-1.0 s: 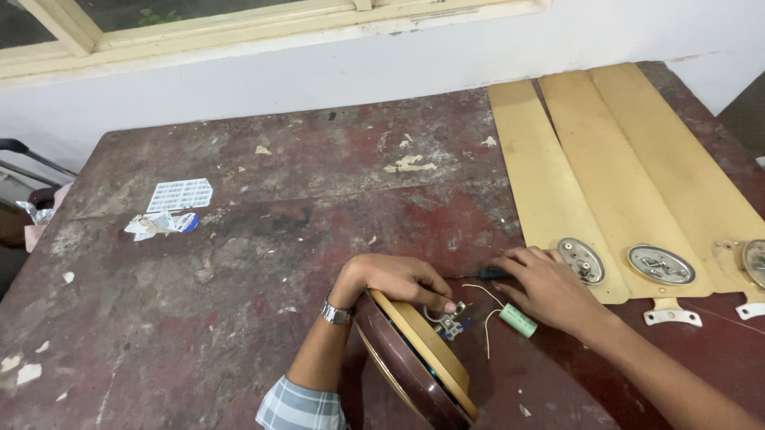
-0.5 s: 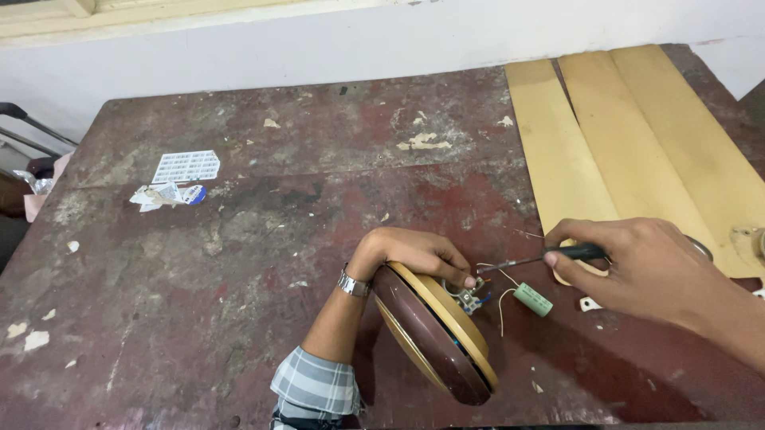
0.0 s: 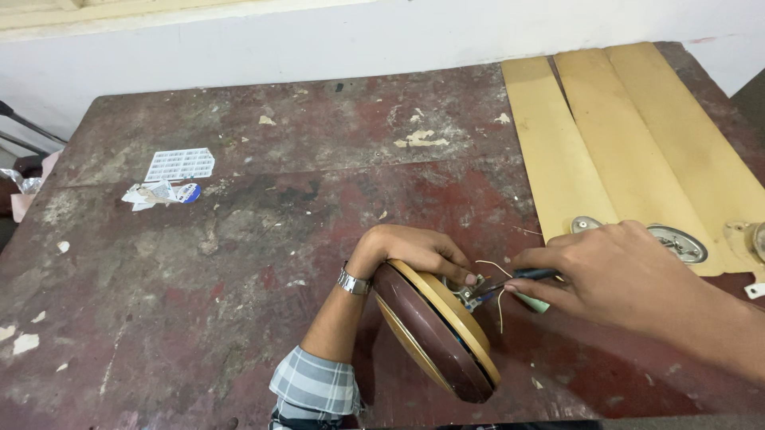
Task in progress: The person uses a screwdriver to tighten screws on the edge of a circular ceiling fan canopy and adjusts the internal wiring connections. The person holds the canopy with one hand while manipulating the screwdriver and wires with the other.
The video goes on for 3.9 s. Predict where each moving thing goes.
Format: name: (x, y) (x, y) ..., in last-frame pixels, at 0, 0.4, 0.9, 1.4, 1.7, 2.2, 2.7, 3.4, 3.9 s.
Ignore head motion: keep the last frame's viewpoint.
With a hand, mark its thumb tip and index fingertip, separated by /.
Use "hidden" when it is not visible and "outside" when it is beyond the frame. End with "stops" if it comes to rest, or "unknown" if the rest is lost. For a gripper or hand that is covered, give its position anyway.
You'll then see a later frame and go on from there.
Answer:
black-handled screwdriver: (516, 277) (515, 275) (486, 285) (484, 287) hidden hidden hidden hidden hidden
right hand: (515, 295)/(520, 263) (510, 294)/(521, 262) (499, 311)/(508, 284) (506, 307)/(532, 279) (495, 294)/(526, 299) (520, 305)/(508, 293) (517, 304)/(501, 282) (515, 300)/(498, 278) (506, 304)/(504, 297)

